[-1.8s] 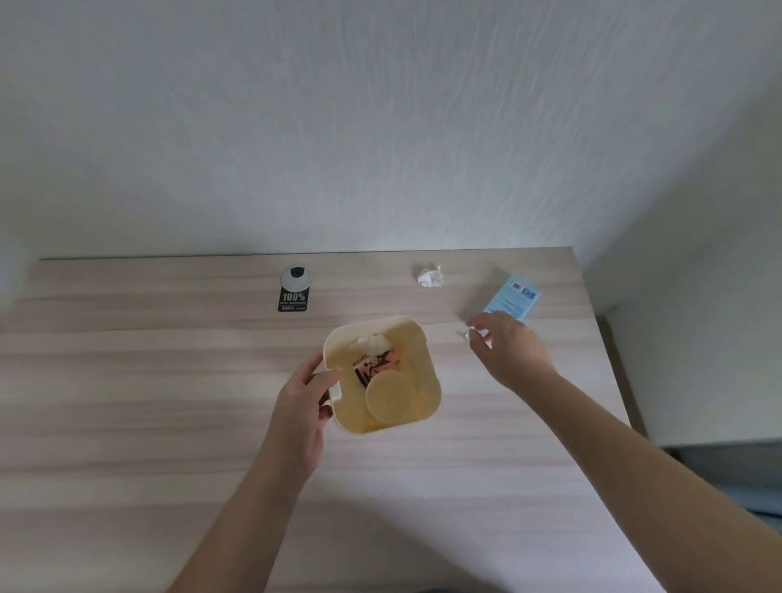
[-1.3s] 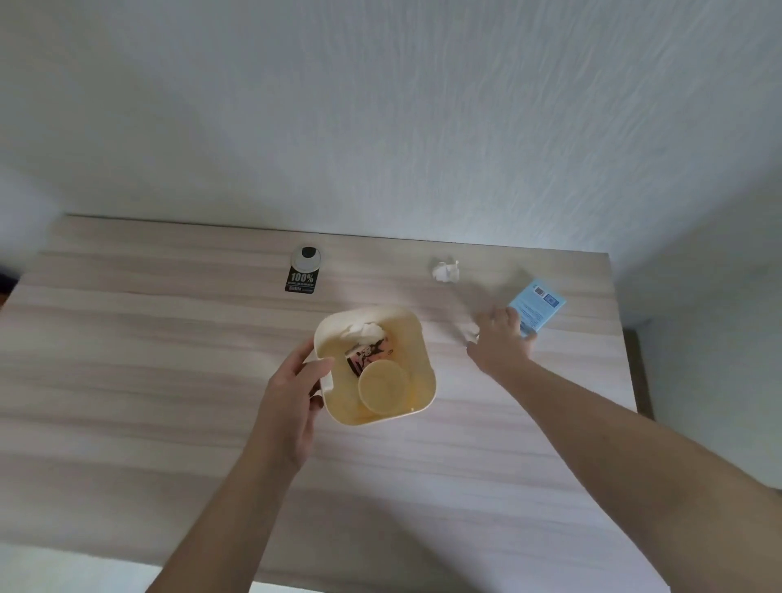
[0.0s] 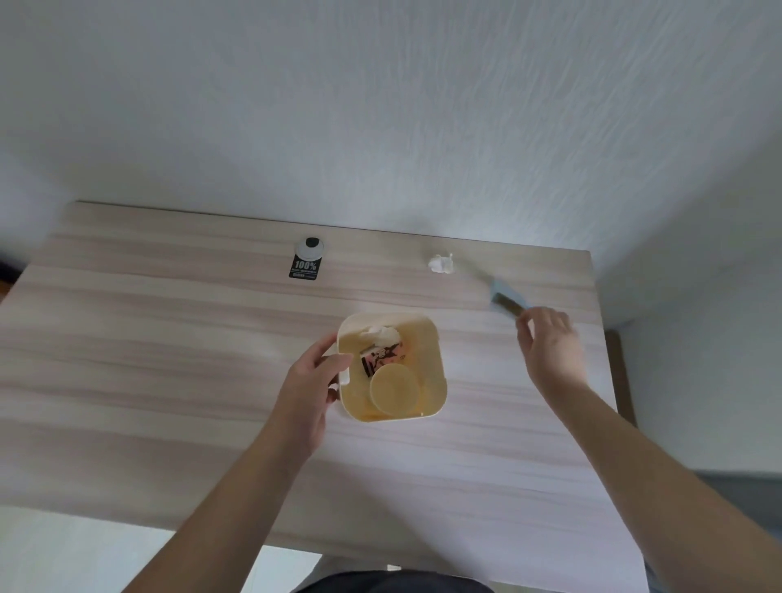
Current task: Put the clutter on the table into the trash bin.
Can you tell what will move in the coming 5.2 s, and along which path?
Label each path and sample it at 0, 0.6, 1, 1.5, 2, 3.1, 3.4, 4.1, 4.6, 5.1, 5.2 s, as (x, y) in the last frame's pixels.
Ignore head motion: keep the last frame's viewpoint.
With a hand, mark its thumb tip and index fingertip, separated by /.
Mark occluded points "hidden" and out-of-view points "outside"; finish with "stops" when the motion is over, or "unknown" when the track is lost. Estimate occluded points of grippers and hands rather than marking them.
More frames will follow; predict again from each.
cream plastic trash bin: (392, 367) (392, 388) (389, 400) (388, 423) (382, 414) (415, 367) (390, 342) (362, 322) (362, 337) (371, 360) (374, 364)
light blue cardboard box: (508, 298) (461, 315) (391, 370) (370, 421) (370, 414) (418, 370) (394, 343) (360, 317) (367, 329) (372, 354) (374, 350)
crumpled white tissue: (441, 263) (441, 263) (441, 263) (441, 263) (441, 263) (441, 263) (441, 263) (437, 270) (457, 318) (374, 373) (367, 374)
left hand: (350, 361)/(353, 334) (347, 376)/(355, 349) (347, 383)/(355, 360) (352, 397)/(360, 375) (339, 396)/(340, 367) (372, 358)/(377, 340) (346, 336)/(356, 327) (321, 312)/(326, 301) (319, 322)/(331, 327) (334, 340)/(342, 342) (339, 341)/(348, 344)
right hand: (524, 324)/(526, 324) (587, 301)/(582, 303) (445, 377)/(455, 377) (402, 424)/(394, 411) (417, 434)/(422, 442) (505, 330)/(500, 307) (469, 291)/(468, 274) (445, 293)/(438, 270) (452, 323)/(449, 317) (390, 375)/(382, 373) (381, 384)/(377, 374)

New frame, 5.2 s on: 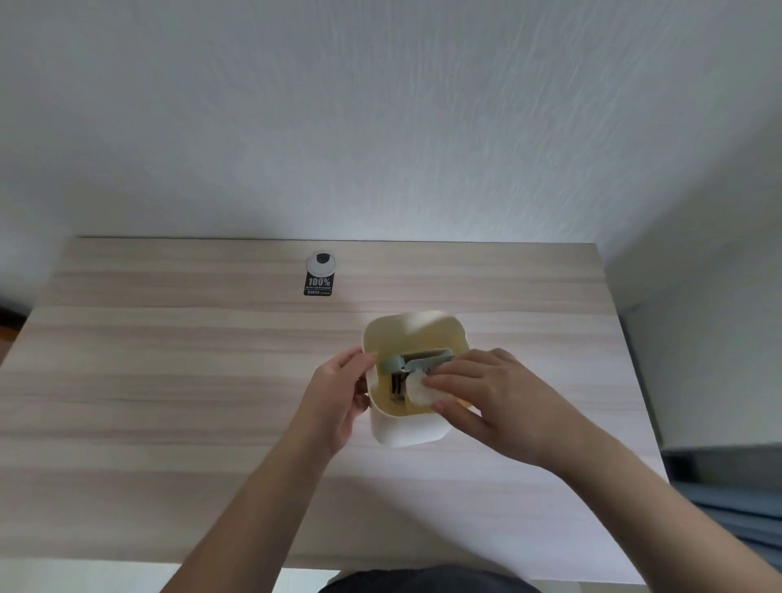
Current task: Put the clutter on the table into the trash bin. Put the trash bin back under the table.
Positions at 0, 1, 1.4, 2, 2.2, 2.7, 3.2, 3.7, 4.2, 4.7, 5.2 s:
cream plastic trash bin: (414, 377) (444, 402) (429, 398) (421, 403) (417, 399) (405, 423) (413, 475) (482, 591) outside outside outside
light blue cardboard box: (415, 363) (433, 372) (417, 400) (412, 399) (411, 405) (405, 416) (413, 464) (486, 581) outside outside outside
left hand: (377, 358)/(387, 360) (397, 383)/(400, 362) (388, 384)/(380, 359) (377, 392)/(380, 363) (365, 392)/(379, 369) (354, 397)/(377, 377) (365, 459)/(378, 390) outside/(401, 515) outside outside unknown
right hand: (437, 399)/(425, 388) (461, 374)/(459, 355) (442, 413)/(439, 407) (427, 420)/(425, 395) (437, 407)/(435, 376) (477, 390)/(459, 365) (502, 447)/(466, 411) (566, 497)/(484, 535) (438, 540)/(363, 573) outside unknown

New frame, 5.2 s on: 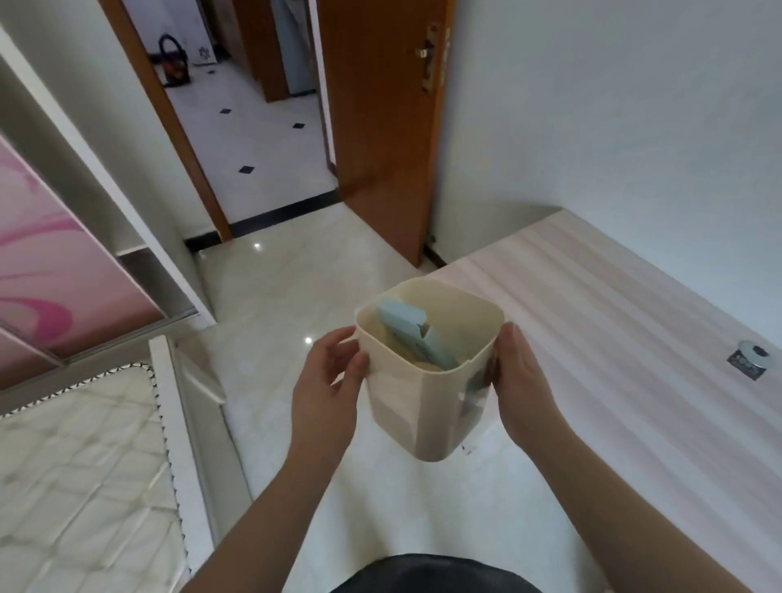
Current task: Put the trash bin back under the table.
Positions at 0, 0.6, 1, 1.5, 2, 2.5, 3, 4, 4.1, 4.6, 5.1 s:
cream plastic trash bin: (429, 366) (379, 305) (421, 237) (400, 199) (329, 159) (351, 134) (426, 121) (487, 120) (496, 131) (541, 164) (574, 187)
light blue cardboard box: (413, 331) (370, 282) (417, 226) (402, 192) (331, 153) (353, 131) (427, 120) (490, 119) (500, 130) (544, 164) (575, 188)
left hand: (359, 352)/(357, 328) (327, 282)/(329, 270) (383, 211)/(373, 211) (364, 180)/(368, 182) (293, 151)/(306, 147) (320, 126)/(330, 125) (396, 104)/(409, 108) (476, 114)/(490, 115) (485, 125)/(501, 124) (528, 159)/(545, 157) (558, 184)/(571, 184)
right hand: (508, 320)/(468, 327) (426, 288)/(412, 279) (466, 232)/(449, 220) (441, 197)/(426, 186) (364, 154)/(348, 142) (379, 133)/(370, 123) (452, 127)/(447, 124) (498, 116)/(506, 123) (508, 132)/(514, 132) (552, 168)/(557, 165) (589, 191)/(590, 183)

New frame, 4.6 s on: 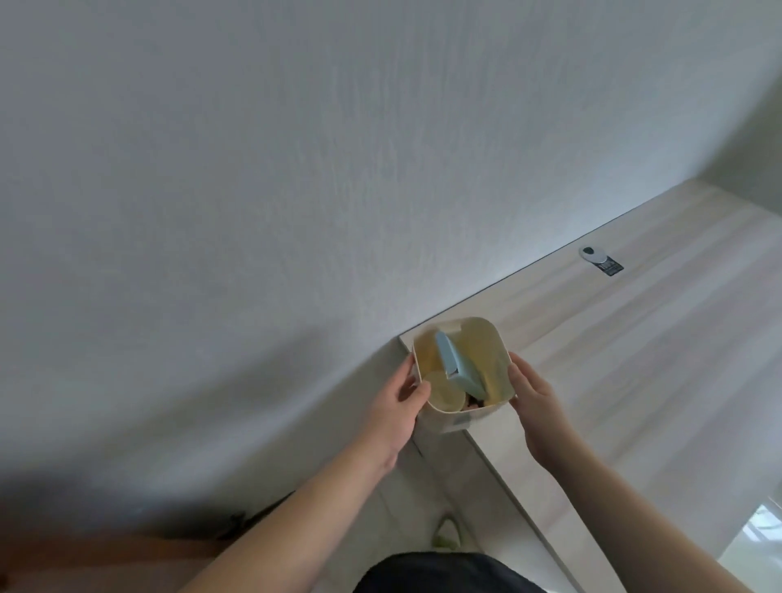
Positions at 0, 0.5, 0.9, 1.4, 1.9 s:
cream plastic trash bin: (462, 372) (477, 332) (464, 318) (457, 302) (459, 303)
light blue cardboard box: (459, 366) (475, 330) (463, 314) (454, 298) (456, 299)
left hand: (427, 385)/(415, 352) (453, 347)/(437, 326) (446, 334)/(431, 317) (441, 320)/(427, 303) (439, 312)/(422, 306)
right hand: (505, 364)/(487, 351) (511, 321)/(499, 314) (498, 303)/(489, 298) (489, 285)/(479, 282) (504, 284)/(497, 288)

